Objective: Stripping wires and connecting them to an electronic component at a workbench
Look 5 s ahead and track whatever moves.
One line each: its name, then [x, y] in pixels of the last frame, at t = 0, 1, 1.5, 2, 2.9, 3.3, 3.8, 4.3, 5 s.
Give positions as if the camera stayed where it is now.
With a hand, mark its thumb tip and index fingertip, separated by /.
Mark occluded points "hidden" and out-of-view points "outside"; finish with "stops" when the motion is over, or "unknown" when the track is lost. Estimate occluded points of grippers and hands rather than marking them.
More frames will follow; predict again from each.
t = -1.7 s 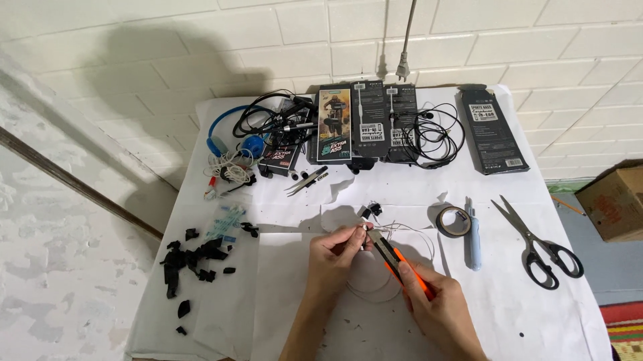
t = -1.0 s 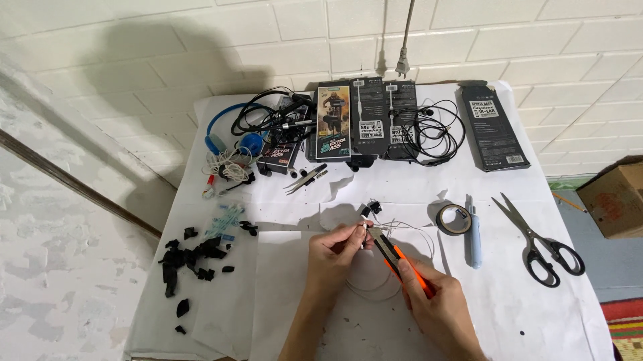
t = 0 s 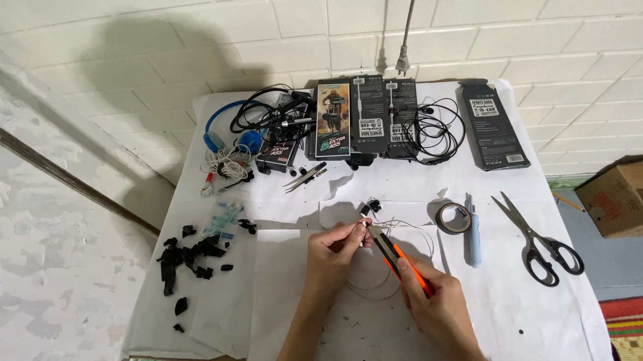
orange utility knife: [404, 264] [403, 269] [401, 270] [398, 269] [401, 265] [400, 264] [396, 268] [428, 272] [404, 233]
white wired earphones: [372, 248] [370, 248] [369, 248] [366, 248] [369, 251] [370, 251] [367, 251] [368, 245] [367, 234]
left hand: [363, 228]/[371, 221] [359, 226]/[366, 220] [357, 225]/[365, 220] [353, 224]/[360, 218] [358, 231]/[365, 224] [360, 230]/[365, 223] [354, 225]/[359, 217] [360, 204]/[372, 196] [354, 199]/[360, 192]
right hand: [401, 264]/[385, 258] [398, 268]/[382, 265] [396, 269]/[382, 257] [393, 270]/[378, 268] [399, 264]/[382, 274] [399, 265]/[382, 261] [394, 269]/[381, 258] [433, 247]/[400, 247] [399, 232]/[382, 232]

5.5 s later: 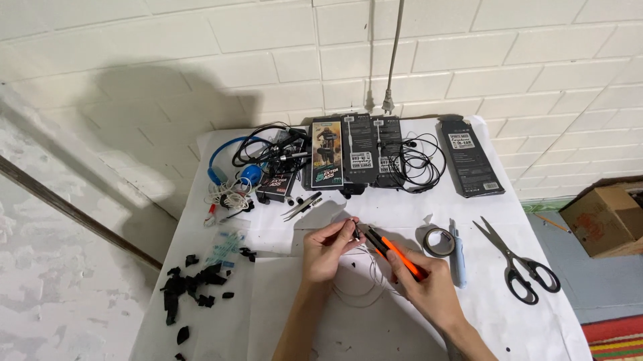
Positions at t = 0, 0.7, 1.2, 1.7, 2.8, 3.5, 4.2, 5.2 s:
orange utility knife: [398, 257] [396, 266] [395, 265] [399, 261] [479, 258] [482, 272] stops
piece of black tape: hidden hidden hidden [361, 224] [361, 228] [372, 231] stops
left hand: [352, 227]/[357, 219] [351, 227]/[355, 220] [355, 227]/[359, 221] [362, 236]/[360, 219] [358, 229]/[364, 225] [368, 239]/[369, 230] [367, 240]/[368, 229] [368, 246]/[368, 231]
right hand: [390, 256]/[394, 281] [390, 268]/[381, 250] [390, 268]/[383, 247] [394, 260]/[395, 287] [473, 265]/[490, 251] [373, 246]/[373, 245] [373, 245]/[372, 241] [372, 246]/[365, 242]

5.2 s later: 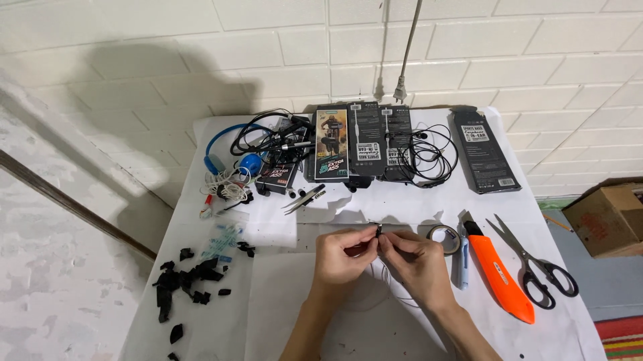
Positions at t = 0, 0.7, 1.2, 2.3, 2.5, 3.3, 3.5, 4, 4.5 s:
left hand: [376, 243]/[376, 227] [378, 247]/[376, 228] [379, 246]/[378, 229] [379, 248]/[384, 235] [377, 242]/[384, 239] [375, 241]/[383, 229] [375, 244]/[380, 227] [380, 248]/[385, 235] [380, 244]/[381, 232]

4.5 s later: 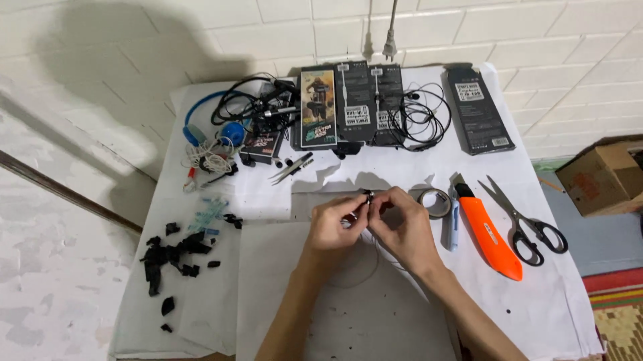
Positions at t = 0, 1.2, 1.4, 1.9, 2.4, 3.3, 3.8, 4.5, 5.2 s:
left hand: [368, 208]/[369, 196] [367, 206]/[363, 197] [369, 210]/[362, 197] [360, 209]/[363, 198] [364, 205]/[371, 198] [368, 202]/[373, 206] [370, 201]/[374, 201] [367, 198]/[372, 199] [362, 193]/[358, 190]
right hand: [370, 210]/[370, 209] [367, 210]/[368, 209] [362, 216]/[368, 215] [359, 216]/[368, 215] [367, 207]/[367, 206] [377, 196]/[372, 197] [379, 199]/[379, 200] [381, 202]/[381, 203] [368, 205]/[369, 204]

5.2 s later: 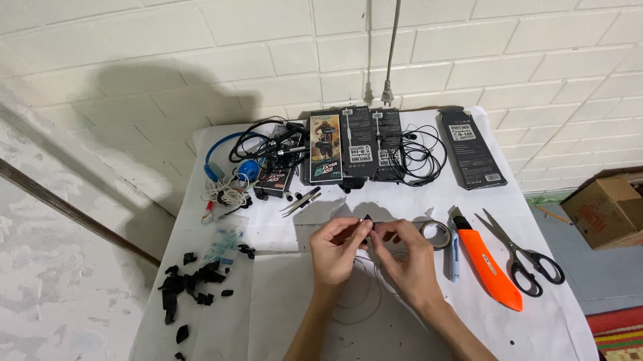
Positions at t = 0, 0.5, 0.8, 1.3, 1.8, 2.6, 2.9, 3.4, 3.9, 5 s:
white wired earphones: [365, 261] [368, 262] [365, 262] [366, 262] [366, 261] [367, 263] [369, 263] [369, 264] [370, 264] [362, 275]
piece of black tape: [367, 221] [374, 229] [372, 231] [372, 224] [369, 226] [373, 228] [374, 231] [376, 230] [377, 230] [392, 230]
left hand: [368, 226]/[364, 222] [371, 232]/[375, 226] [367, 231]/[372, 223] [367, 229]/[369, 212] [365, 231]/[360, 213] [369, 233]/[372, 221] [370, 234]/[374, 225] [374, 235]/[372, 225] [370, 231]/[373, 223] [350, 244]/[354, 236]
right hand: [373, 236]/[374, 236] [379, 243]/[380, 238] [376, 247]/[376, 244] [374, 237]/[373, 237] [373, 239]/[371, 239] [375, 237]/[375, 233] [378, 237]/[378, 238] [372, 236]/[376, 224] [382, 234]/[385, 230] [397, 226]/[399, 224]

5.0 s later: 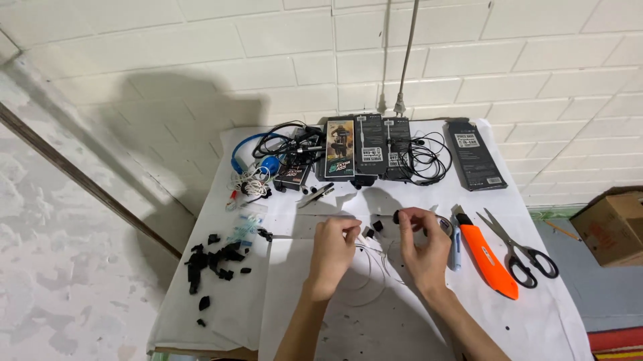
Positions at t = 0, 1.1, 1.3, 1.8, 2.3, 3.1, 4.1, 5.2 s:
white wired earphones: [368, 259] [369, 269] [369, 269] [367, 260] [377, 258] [379, 256] [363, 247] [359, 248]
piece of black tape: [397, 217] [362, 236] [321, 234] [293, 253] [266, 271] stops
left hand: [358, 230]/[362, 224] [362, 249]/[360, 235] [321, 246]/[318, 232] [249, 241]/[247, 238] [369, 238]/[363, 229] [383, 231]/[380, 214] [326, 204]/[331, 198] [308, 201]/[317, 191]
right hand: [401, 213]/[403, 212] [367, 244]/[364, 235] [393, 232]/[386, 224] [381, 233]/[378, 226] [393, 212]/[393, 197] [390, 226]/[384, 212] [407, 260]/[405, 253] [407, 202]/[409, 198]

